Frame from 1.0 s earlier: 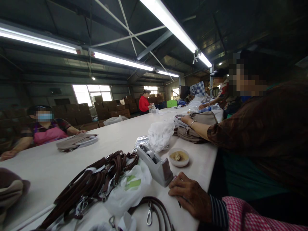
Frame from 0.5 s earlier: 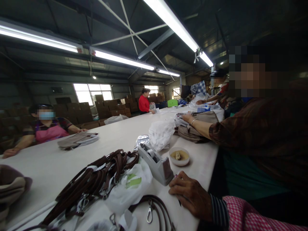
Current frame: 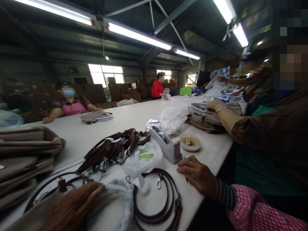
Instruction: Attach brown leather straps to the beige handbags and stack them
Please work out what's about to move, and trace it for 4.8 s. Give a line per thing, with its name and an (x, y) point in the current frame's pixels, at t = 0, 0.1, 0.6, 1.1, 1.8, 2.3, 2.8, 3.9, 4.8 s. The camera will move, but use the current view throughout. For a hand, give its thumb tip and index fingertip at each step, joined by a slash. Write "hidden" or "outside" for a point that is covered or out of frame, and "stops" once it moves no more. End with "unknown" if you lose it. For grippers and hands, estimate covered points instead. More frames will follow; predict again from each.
right hand: (185, 175)/(177, 173) (185, 174)/(177, 172) (185, 175)/(177, 172) (184, 173)/(177, 172) (146, 216)/(140, 222) unknown

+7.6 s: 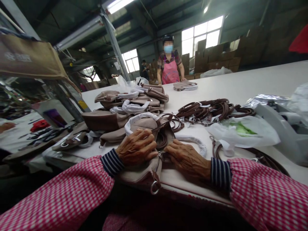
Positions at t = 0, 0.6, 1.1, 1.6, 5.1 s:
left hand: (158, 152)/(154, 146) (157, 148)/(156, 145) (138, 134)/(142, 140) (150, 142)/(153, 141) (170, 138)/(169, 136)
right hand: (170, 155)/(168, 156) (180, 148)/(172, 148) (175, 145)/(177, 148) (161, 140)/(163, 148) (168, 133)/(163, 125)

